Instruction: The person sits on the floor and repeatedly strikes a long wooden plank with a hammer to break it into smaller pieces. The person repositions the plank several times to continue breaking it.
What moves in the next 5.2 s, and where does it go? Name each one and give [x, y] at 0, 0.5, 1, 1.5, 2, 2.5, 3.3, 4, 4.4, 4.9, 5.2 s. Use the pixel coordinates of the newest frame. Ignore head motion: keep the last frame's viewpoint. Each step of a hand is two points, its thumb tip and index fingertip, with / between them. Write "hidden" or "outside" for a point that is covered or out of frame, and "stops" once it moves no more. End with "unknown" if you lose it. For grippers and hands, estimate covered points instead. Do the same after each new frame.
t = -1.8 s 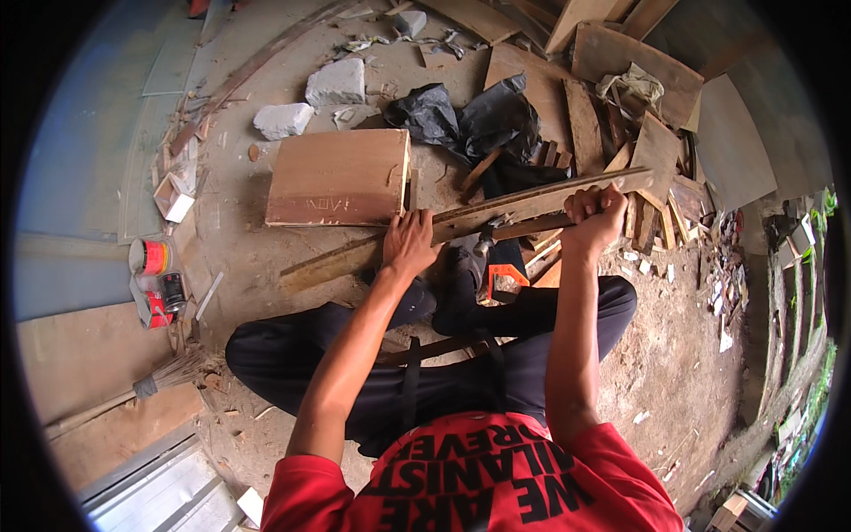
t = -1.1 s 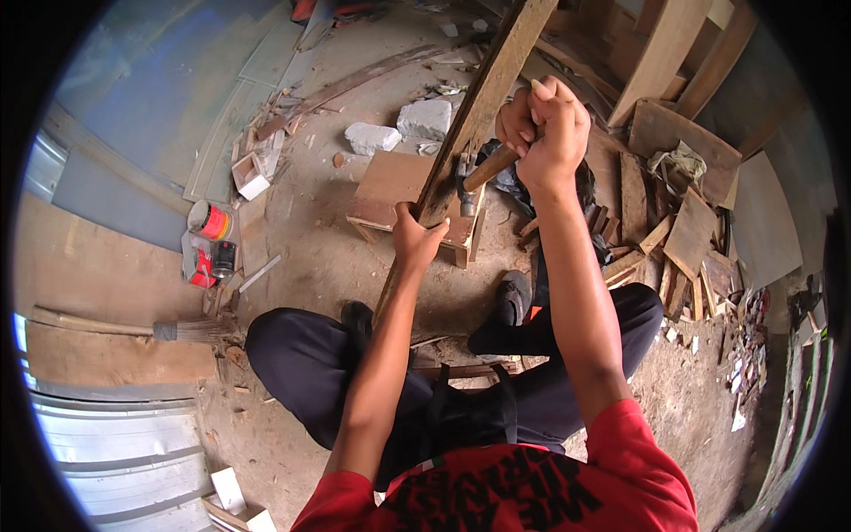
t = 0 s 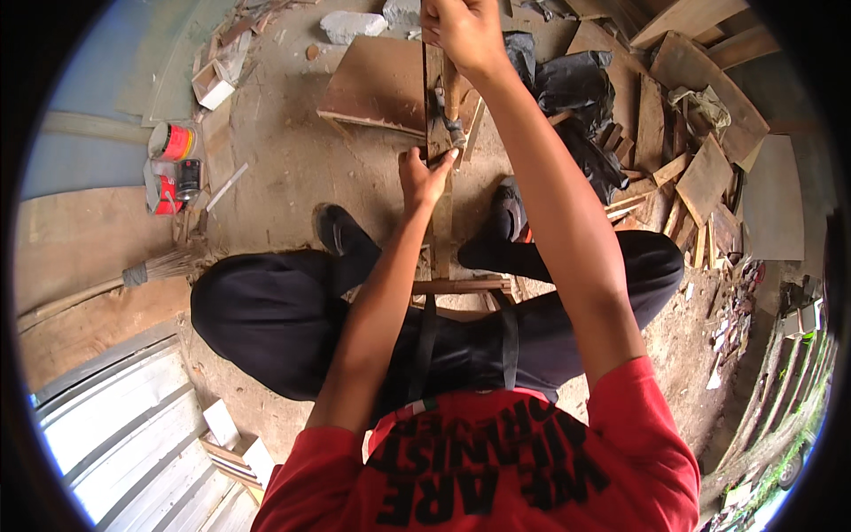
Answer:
long wooden plank: [440, 126] [441, 107] [440, 81] [446, 89] [448, 92] [451, 91] [450, 91] [440, 93] [437, 95] [447, 92] [452, 91]
claw hammer with wooden handle: [453, 90] [456, 114] [448, 113] [440, 109] [449, 115] [452, 127] [442, 113] [430, 113] [444, 112] [446, 97] [447, 112]
left hand: [455, 154]/[421, 152] [428, 166]/[420, 161] [472, 22]/[408, 6] [462, 26]/[424, 14] [464, 27]/[424, 14] [465, 29]/[422, 12] [467, 26]/[431, 18] [458, 25]/[412, 13] [462, 26]/[428, 19] stops
right hand: outside/[426, 8] [480, 9]/[476, 48] [460, 38]/[457, 65] [475, 89]/[478, 125] [484, 134]/[480, 163] [486, 158]/[493, 188] [499, 75]/[474, 127] [432, 111]/[418, 163] [355, 112]/[371, 150] [420, 127]/[445, 147] [422, 183]/[432, 184]

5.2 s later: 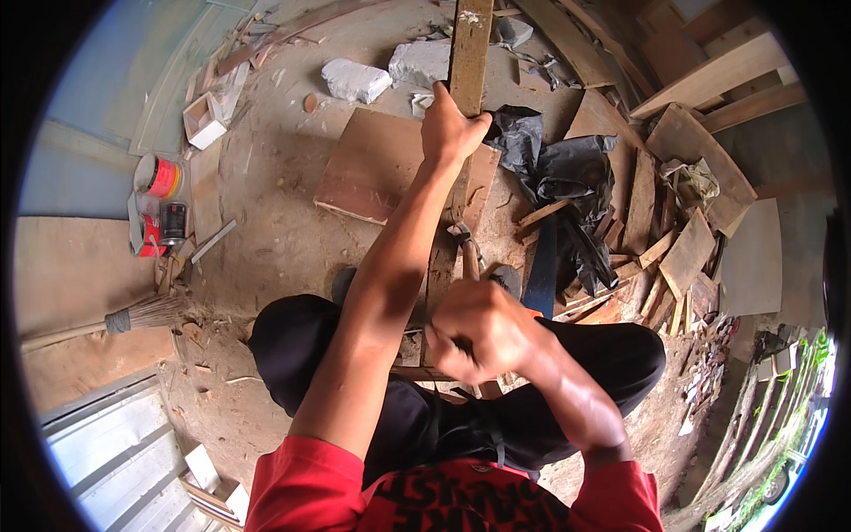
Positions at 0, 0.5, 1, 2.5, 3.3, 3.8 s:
long wooden plank: [459, 186] [453, 186] [453, 178] [450, 183] [483, 169] [478, 172]
claw hammer with wooden handle: [469, 261] [471, 261] [471, 264] [491, 277] [504, 274] [503, 285]
left hand: [484, 114]/[450, 95] [480, 112]/[442, 95] [481, 110]/[438, 84] [480, 66]/[442, 23] [513, 80]/[475, 57] [512, 78]/[479, 54]
right hand: [441, 341]/[451, 342] [436, 319]/[463, 341] [436, 316]/[456, 339] [485, 350]/[493, 361] [521, 315]/[539, 316] [523, 324]/[541, 328]

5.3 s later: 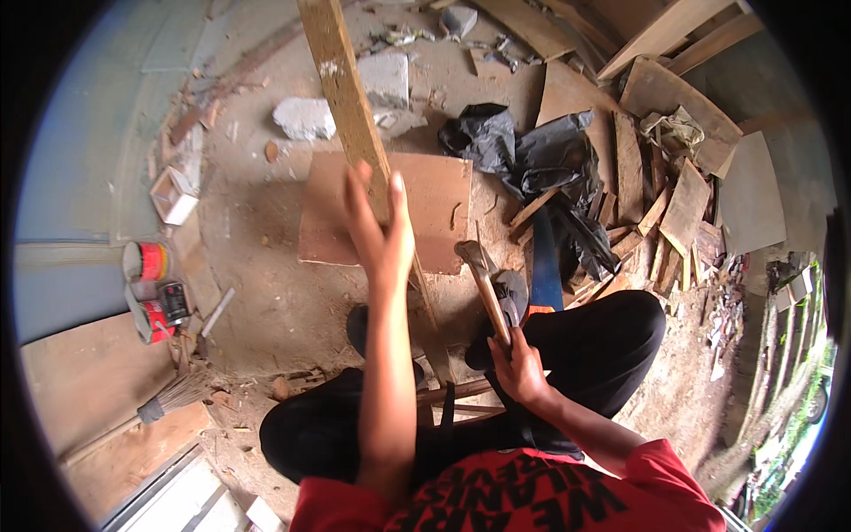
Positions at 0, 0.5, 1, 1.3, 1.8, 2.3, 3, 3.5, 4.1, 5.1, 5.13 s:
long wooden plank: [376, 180] [396, 235] [396, 235] [396, 235] [396, 235] [396, 235] [396, 235] [396, 235] [396, 235] [396, 235] [399, 259]
claw hammer with wooden handle: [489, 299] [502, 295] [499, 323] [515, 311] [513, 315] [518, 322] [524, 330] [535, 326] [513, 324] [522, 334] [518, 339]
small bent nail: hidden hidden hidden [509, 279] [504, 284] [499, 288] [475, 284] [503, 301] hidden hidden hidden
left hand: [402, 179]/[365, 164] [503, 261]/[498, 264] [489, 273]/[491, 288] [503, 256]/[508, 262] [522, 291]/[521, 285] [492, 279]/[495, 281] [468, 267]/[471, 284] [496, 293]/[488, 277] [475, 305]/[472, 299] [353, 204]/[341, 199] [360, 203]/[349, 197]
right hand: [492, 346]/[504, 338] [506, 339]/[514, 337] [502, 358]/[509, 360] [517, 344]/[523, 346] [509, 350]/[511, 360] [520, 354]/[514, 361] [515, 367]/[519, 360] [526, 364]/[525, 352] [504, 357]/[511, 349] [522, 358]/[519, 370] [520, 364]/[516, 372]

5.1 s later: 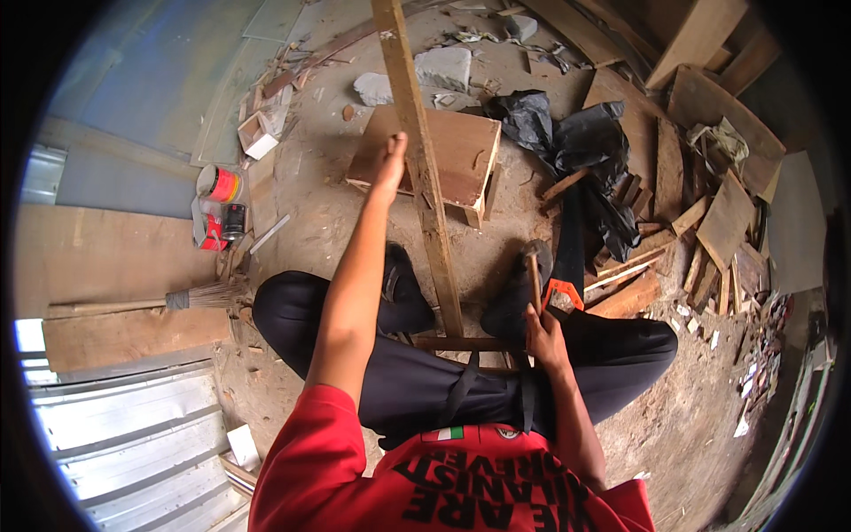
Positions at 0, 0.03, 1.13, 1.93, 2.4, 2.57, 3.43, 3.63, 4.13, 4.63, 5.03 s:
long wooden plank: [423, 166] [423, 166] [369, 106] [307, 133] [318, 126] [309, 137] [328, 134] [310, 132] [294, 145] [334, 143] [344, 160]
claw hammer with wooden handle: [535, 283] [530, 287] [524, 282] [498, 260] [473, 244] [555, 204] [537, 217] [631, 262] [639, 234] [539, 260] [508, 266]
left hand: [402, 134]/[396, 137] [407, 134]/[403, 136] [359, 75]/[399, 95] [232, 92]/[299, 66] [230, 83]/[312, 60] [229, 88]/[308, 68] [246, 76]/[322, 64] [252, 71]/[328, 62] [250, 75]/[319, 65] [284, 41]/[342, 32] [340, 24]/[336, 31]
right hand: [530, 307]/[527, 323] [527, 311]/[523, 325] [496, 309]/[512, 315] [498, 292]/[489, 304] [466, 286]/[465, 299] [503, 265]/[491, 261] [506, 268]/[494, 280] [549, 259]/[521, 258] [565, 241]/[538, 246] [517, 281]/[508, 295] [506, 300]/[481, 295]

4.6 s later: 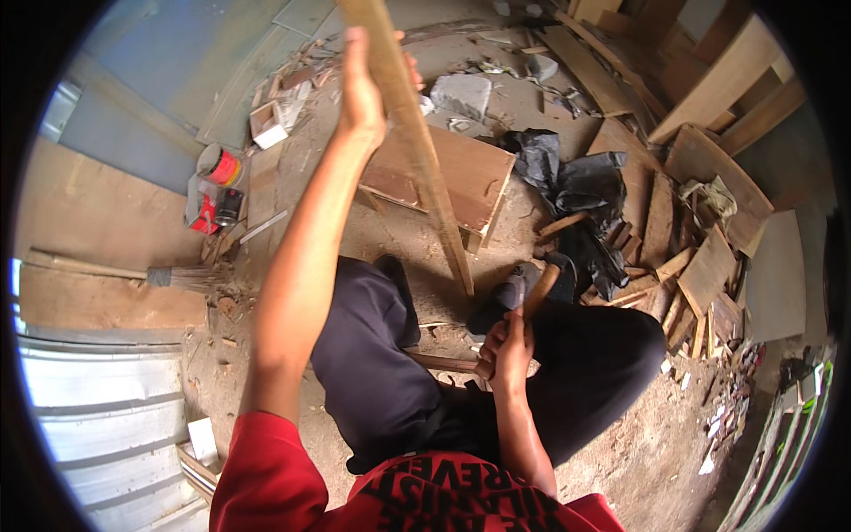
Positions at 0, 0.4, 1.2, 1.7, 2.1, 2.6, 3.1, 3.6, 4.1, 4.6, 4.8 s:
long wooden plank: [416, 146] [420, 160] [397, 161] [405, 160] [413, 156] [409, 155] [413, 143] [403, 143] [400, 147] [390, 156] [397, 160]
claw hammer with wooden handle: [539, 293] [510, 295] [471, 296] [468, 299] [468, 299] [481, 295] [495, 291] [480, 289] [476, 290] stops
left hand: [354, 34]/[401, 41] [410, 33]/[397, 39] [359, 47]/[353, 53] [345, 39]/[344, 51] [383, 45]/[356, 50] [389, 47]/[361, 48] [363, 40]/[380, 39] [326, 40]/[390, 42] [313, 44]/[391, 48] [299, 49]/[374, 61] [307, 47]/[368, 54]
right hand: [516, 310]/[505, 322] [506, 327]/[481, 320] [466, 328]/[454, 324] [459, 331]/[449, 330] [456, 330]/[451, 338] unknown

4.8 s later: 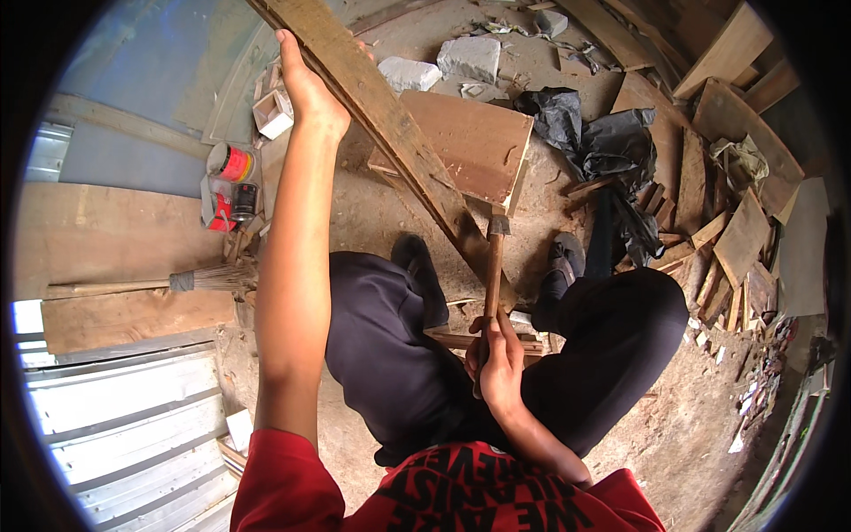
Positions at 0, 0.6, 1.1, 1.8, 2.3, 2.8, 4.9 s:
long wooden plank: [396, 140] [395, 138] [400, 137] [436, 116] [436, 134] [421, 126] [445, 103]
claw hammer with wooden handle: [493, 277] [484, 306] [510, 185] [504, 181] [511, 180] [472, 180] [454, 158]
left hand: [273, 38]/[346, 32] [275, 41]/[319, 35] [285, 32]/[368, 28] outside/[400, 9] [336, 3]/[391, 18] [365, 8]/[386, 29] [439, 19]/outside
right hand: [498, 319]/[476, 329] [471, 340]/[479, 306] [493, 197]/[498, 193] [535, 90]/[526, 131] [602, 93]/[577, 154] [492, 111]/[477, 160] [438, 214]/[454, 232]

